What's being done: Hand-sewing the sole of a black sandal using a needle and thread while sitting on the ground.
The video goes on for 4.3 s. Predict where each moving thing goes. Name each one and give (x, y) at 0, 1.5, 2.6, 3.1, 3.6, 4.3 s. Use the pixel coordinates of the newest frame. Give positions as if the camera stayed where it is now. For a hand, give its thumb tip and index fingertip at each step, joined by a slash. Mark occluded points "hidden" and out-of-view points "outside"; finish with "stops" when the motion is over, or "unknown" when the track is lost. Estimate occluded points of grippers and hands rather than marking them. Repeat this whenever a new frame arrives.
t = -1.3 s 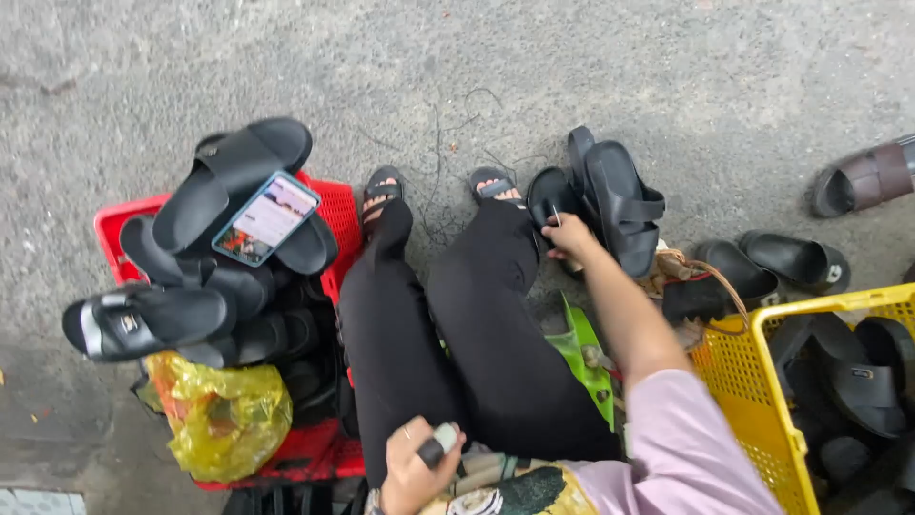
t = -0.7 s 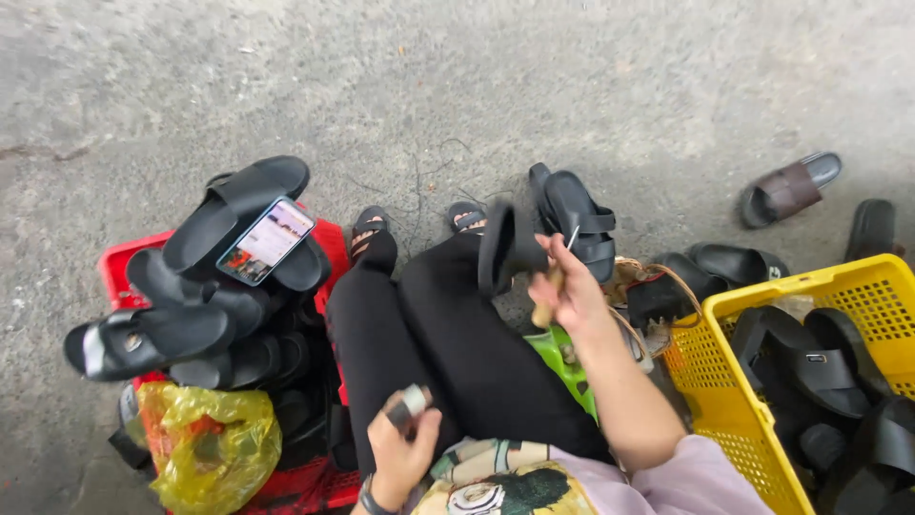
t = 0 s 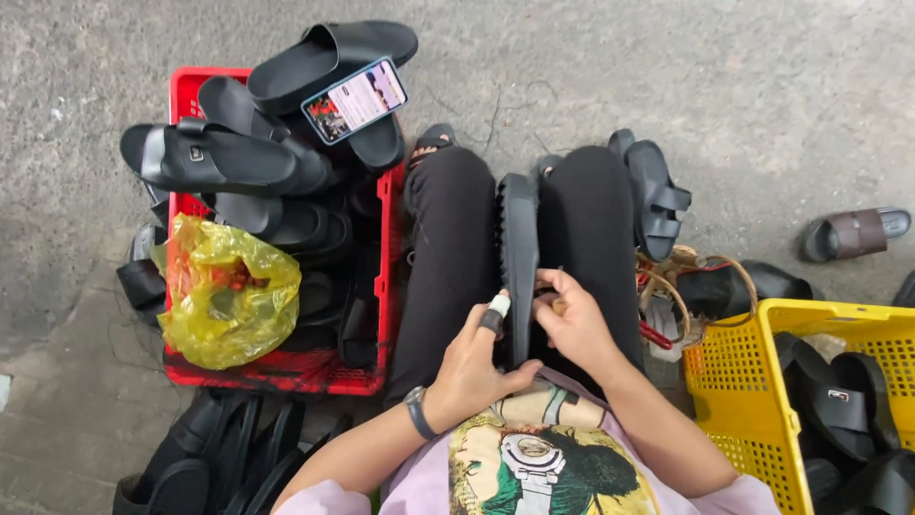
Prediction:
wooden-handled sewing awl: (552, 300) (551, 375) (542, 365) (569, 376) (575, 378) (582, 380)
left hand: (536, 366)/(502, 287) (535, 396)/(501, 347) (468, 358)/(464, 342) (500, 382)/(493, 365) (458, 371)/(451, 361) outside
right hand: (537, 305)/(533, 278) (549, 384)/(537, 369) (542, 381)/(537, 343) (563, 387)/(551, 371) (848, 290)/(848, 246) (604, 403)/(587, 370)

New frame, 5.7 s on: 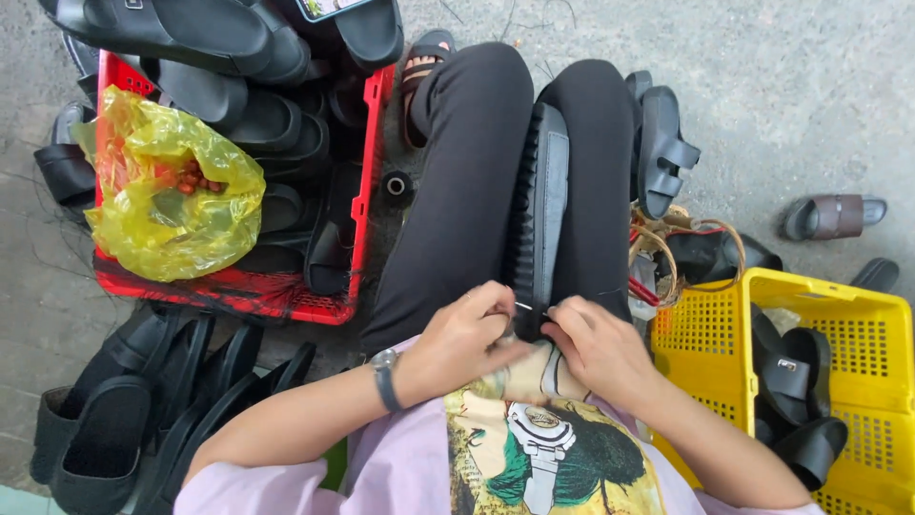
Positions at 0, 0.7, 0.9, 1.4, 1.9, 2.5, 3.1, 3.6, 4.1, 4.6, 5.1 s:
black sandal with ridged sole: (540, 217) (537, 212) (546, 215) (553, 199) (548, 193) (525, 227) (534, 223) (534, 223) (530, 220) (538, 224) (531, 211)
wooden-handled sewing awl: (549, 316) (582, 331) (595, 336) hidden hidden hidden (592, 362) (576, 339) (562, 317) (558, 323) (586, 329)
black sewing thread: (600, 296) (583, 307) (448, 292) (440, 296) (518, 314) (586, 329) (511, 285) (496, 242) (425, 258) (412, 282) (423, 281)
left hand: (532, 349)/(500, 336) (541, 333)/(531, 324) (543, 350)/(535, 346) (576, 364)/(567, 335) (546, 284)/(574, 230) (536, 348)/(493, 314) (470, 241)/(507, 248) (459, 135)/(459, 174) (530, 319)/(503, 282) (516, 318)/(525, 300) (532, 329)/(533, 325)
right hand: (544, 327)/(547, 314) (658, 357)/(619, 315) (578, 363)/(574, 312) (589, 389)/(593, 377) unknown

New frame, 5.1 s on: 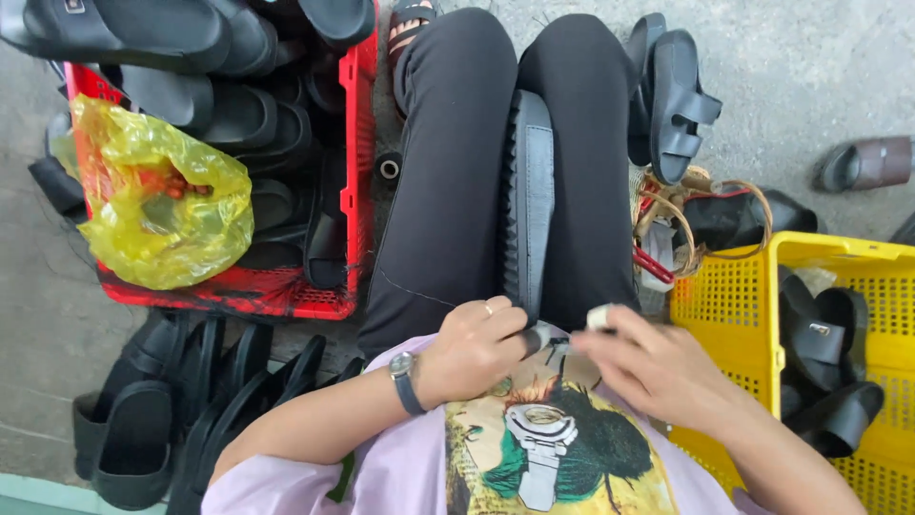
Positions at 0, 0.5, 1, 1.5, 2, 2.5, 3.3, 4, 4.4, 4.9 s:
black sandal with ridged sole: (529, 212) (535, 224) (547, 232) (536, 218) (532, 211) (532, 211) (538, 212) (538, 220) (538, 220) (531, 217)
wooden-handled sewing awl: (593, 335) (589, 341) (584, 348) (575, 317) (554, 319) (592, 344) (570, 322) (585, 333) (577, 322) (568, 309)
black sewing thread: (415, 292) (582, 302) (531, 275) (526, 300) (522, 321) (423, 294) (427, 290) (520, 293) (484, 251) (450, 261)
left hand: (531, 346)/(532, 342) (524, 343)/(503, 315) (509, 186)/(506, 245) (527, 334)/(503, 285) (511, 341)/(519, 324) (540, 340)/(545, 331) (542, 354)/(521, 356) (515, 305)/(533, 314) (436, 153)/(445, 169) (529, 328)/(517, 265)
right hand: (605, 361)/(578, 342) (769, 335)/(755, 323) (569, 350)/(551, 344) (584, 330)/(549, 306) (550, 329)/(548, 304) (625, 348)/(590, 323) (592, 335)/(569, 310) (587, 369)/(574, 312) (566, 341)/(553, 318) (576, 329)/(547, 291)

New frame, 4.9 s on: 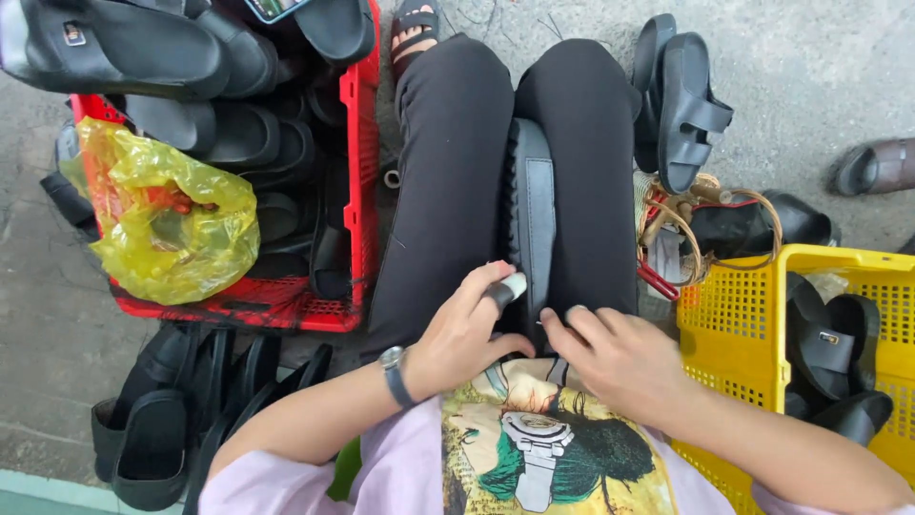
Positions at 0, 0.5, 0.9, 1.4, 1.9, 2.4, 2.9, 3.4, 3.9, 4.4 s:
wooden-handled sewing awl: (569, 328) (565, 330) (556, 326) (576, 330) (564, 355) (596, 325) (572, 347) (585, 335) (577, 330) (568, 324)
black sewing thread: (448, 285) (416, 292) (396, 296) (504, 322) (416, 308) (599, 300) (422, 305) (453, 298) (495, 289) hidden
left hand: (529, 346)/(516, 285) (525, 373)/(516, 343) (533, 352)/(508, 304) (515, 346)/(504, 316) (528, 367)/(514, 368) (531, 363)/(501, 335) (516, 377)/(511, 374) (518, 344)/(511, 346) (465, 203)/(476, 220) (522, 341)/(509, 285)
right hand: (577, 347)/(547, 310) (565, 344)/(546, 319) (568, 336)/(533, 316) (584, 342)/(565, 331) (610, 358)/(587, 336) (610, 349)/(595, 314) (594, 353)/(573, 331) (623, 359)/(585, 305) (568, 355)/(554, 333) (576, 341)/(544, 311)

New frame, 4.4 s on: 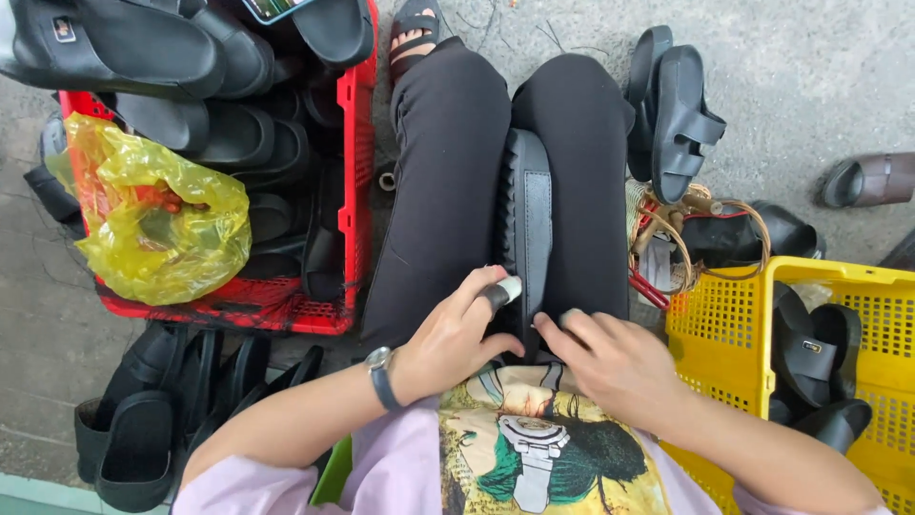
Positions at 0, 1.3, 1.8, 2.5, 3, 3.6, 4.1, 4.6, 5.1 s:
black sandal with ridged sole: (528, 243) (542, 262) (532, 256) (529, 250) (532, 248) (526, 239) (531, 247) (531, 258) (528, 250)
wooden-handled sewing awl: (566, 330) hidden (590, 375) (583, 328) (544, 326) (627, 336) (615, 332) (602, 327) (588, 322)
black sewing thread: hidden (422, 321) hidden hidden hidden (411, 312) (573, 326) (507, 289) (409, 236)
left hand: (520, 347)/(509, 291) (524, 380)/(522, 379) (512, 356)/(504, 360) (474, 288)/(478, 235) (522, 351)/(492, 316) (534, 355)/(525, 343) (519, 362)/(498, 338) (505, 226)/(523, 259) (521, 332)/(495, 283)
right hand: (574, 347)/(543, 317) (719, 374)/(705, 354) (573, 384)/(561, 344) (584, 347)/(547, 316) (551, 346)/(547, 321) (638, 362)/(596, 333) (803, 307)/(803, 286) (565, 361)/(550, 350) (582, 332)/(546, 309)

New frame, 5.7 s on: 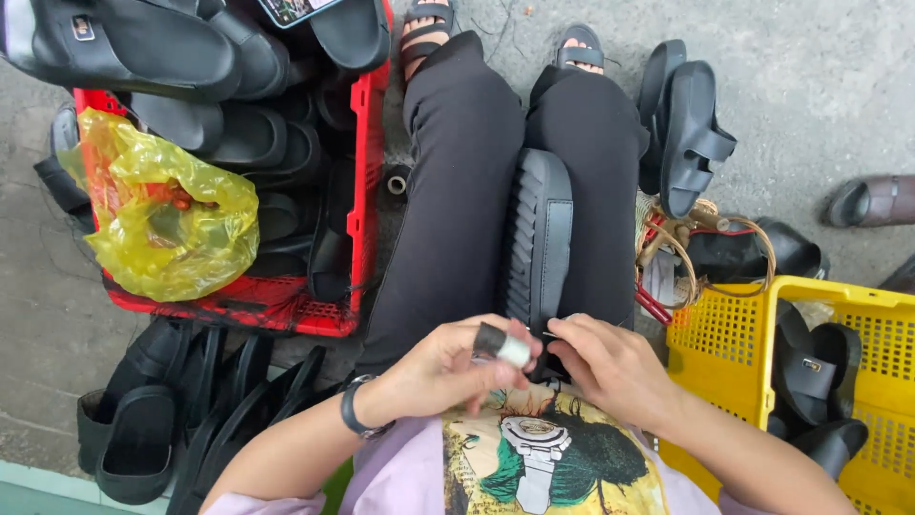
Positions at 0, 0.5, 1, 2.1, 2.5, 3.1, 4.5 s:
wooden-handled sewing awl: (558, 336) (595, 368) hidden (591, 323) (555, 326) (597, 363) (596, 318)
black sewing thread: (420, 282) (419, 310) (576, 321) hidden hidden (423, 309) (510, 217)
left hand: (514, 378)/(522, 358) (538, 356)/(534, 352) (527, 366)/(502, 325) (518, 341)/(511, 279) (521, 358)/(507, 348) (538, 349)/(546, 343) (508, 312)/(507, 275)
right hand: (559, 352)/(558, 323) (627, 374)/(590, 347) (743, 334)/(735, 310) (587, 340)/(548, 305) (557, 343)/(554, 315) (630, 371)/(589, 344) (588, 332)/(554, 301)

